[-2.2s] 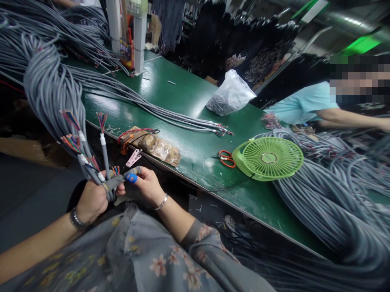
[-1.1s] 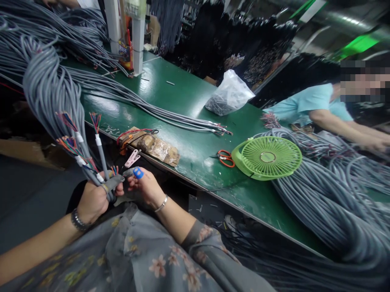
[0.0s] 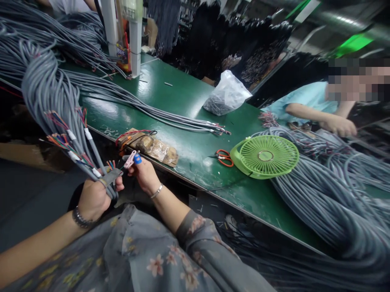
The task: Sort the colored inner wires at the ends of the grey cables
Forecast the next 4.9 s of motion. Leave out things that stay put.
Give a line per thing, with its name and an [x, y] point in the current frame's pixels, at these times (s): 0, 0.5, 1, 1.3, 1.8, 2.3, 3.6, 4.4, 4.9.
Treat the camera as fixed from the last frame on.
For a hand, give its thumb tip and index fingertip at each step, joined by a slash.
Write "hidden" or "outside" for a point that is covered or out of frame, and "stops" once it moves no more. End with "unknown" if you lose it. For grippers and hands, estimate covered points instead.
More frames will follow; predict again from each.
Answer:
bundle of grey cables with colored wire ends: [71, 140] [73, 140] [72, 142] [72, 141] [72, 140] [72, 140] [59, 156] [64, 147] [69, 143]
left hand: [124, 169]/[112, 171] [126, 171]/[116, 173] [123, 179]/[112, 179] [123, 174]/[110, 173] [127, 170]/[114, 174] [124, 173]/[111, 175] [126, 206]/[119, 207] [122, 183]/[117, 180] [129, 184]/[118, 184]
right hand: [129, 149]/[128, 164] [135, 141]/[128, 156] [129, 162]/[128, 176] [132, 148]/[129, 164] [132, 144]/[129, 158] [143, 144]/[129, 158] [137, 192]/[130, 192] [112, 206]/[118, 206] [117, 190]/[125, 191]

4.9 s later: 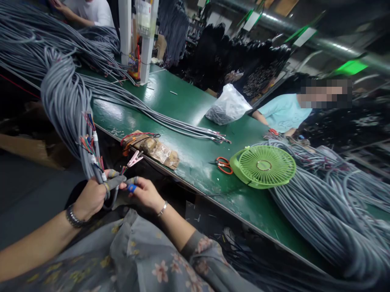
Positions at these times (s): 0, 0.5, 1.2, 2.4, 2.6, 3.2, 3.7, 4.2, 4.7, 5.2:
bundle of grey cables with colored wire ends: [79, 138] [83, 140] [77, 140] [79, 135] [79, 133] [84, 130] [83, 131] [82, 132] [83, 134] [79, 132]
left hand: [131, 181]/[120, 180] [131, 190]/[120, 191] [127, 180]/[116, 183] [123, 174]/[114, 175] [125, 177]/[114, 177] [132, 179]/[121, 176] [130, 182]/[119, 179] [133, 175]/[121, 176] [133, 178]/[122, 178] [125, 173]/[115, 173]

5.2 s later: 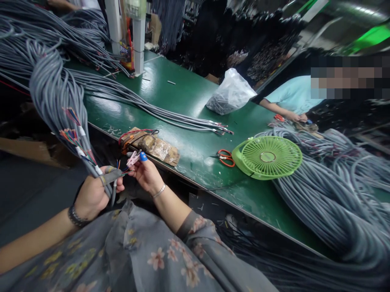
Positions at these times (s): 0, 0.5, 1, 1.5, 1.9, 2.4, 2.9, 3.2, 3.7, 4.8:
left hand: [124, 173]/[115, 174] [125, 172]/[118, 174] [126, 171]/[118, 173] [124, 170]/[118, 172] [130, 174]/[120, 176] [130, 184]/[119, 183] [133, 188]/[122, 188] [129, 180]/[119, 182] [133, 183]/[123, 186] [131, 175]/[122, 176]
right hand: [134, 144]/[129, 158] [133, 145]/[132, 155] [135, 144]/[131, 156] [133, 145]/[132, 155] [135, 143]/[130, 156] [119, 177]/[128, 177] [116, 178]/[128, 179] [127, 167]/[132, 173] [114, 171]/[127, 176] [134, 144]/[130, 158]

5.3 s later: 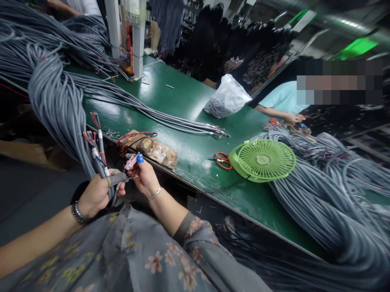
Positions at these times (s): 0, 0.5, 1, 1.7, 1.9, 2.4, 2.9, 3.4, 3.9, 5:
left hand: [129, 178]/[121, 181] [127, 183]/[116, 184] [130, 176]/[120, 178] [130, 177]/[118, 180] [127, 180]/[116, 183] [126, 181]/[116, 182] [125, 172]/[116, 175] [127, 183]/[115, 184] [131, 186]/[121, 190] [123, 183]/[113, 182]
right hand: [134, 145]/[127, 159] [133, 148]/[129, 160] [132, 147]/[129, 163] [136, 145]/[128, 159] [139, 145]/[129, 161] [132, 148]/[127, 162] [134, 144]/[130, 158] [116, 169]/[126, 177] [120, 173]/[129, 179] [113, 176]/[122, 176]

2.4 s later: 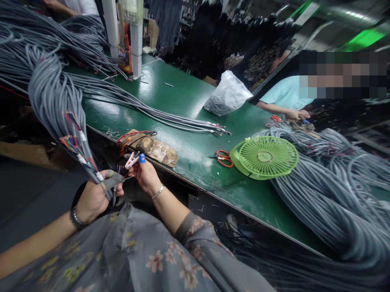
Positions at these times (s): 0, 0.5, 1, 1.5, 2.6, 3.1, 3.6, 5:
left hand: [126, 180]/[116, 181] [125, 172]/[117, 175] [127, 182]/[116, 184] [131, 185]/[122, 189] [124, 182]/[114, 182] [132, 193]/[116, 191] [131, 189]/[122, 188] [129, 185]/[119, 188]
right hand: [132, 147]/[128, 161] [134, 144]/[130, 157] [116, 169]/[126, 176] [120, 172]/[130, 178] [113, 175]/[123, 176] [114, 178]/[125, 179] unknown

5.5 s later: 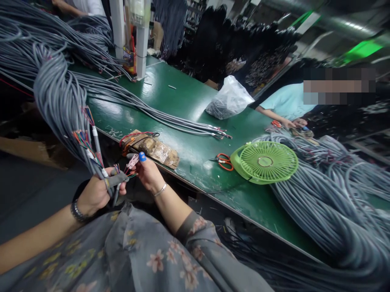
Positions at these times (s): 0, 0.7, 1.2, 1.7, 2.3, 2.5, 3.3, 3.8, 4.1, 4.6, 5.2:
right hand: [135, 145]/[129, 160] [132, 155]/[128, 171] [119, 176]/[128, 178] [135, 149]/[135, 165] [135, 145]/[132, 161] [133, 150]/[130, 166] [125, 175]/[131, 178] [118, 176]/[129, 178] [126, 172]/[135, 177] [131, 148]/[129, 164] [137, 145]/[130, 162]

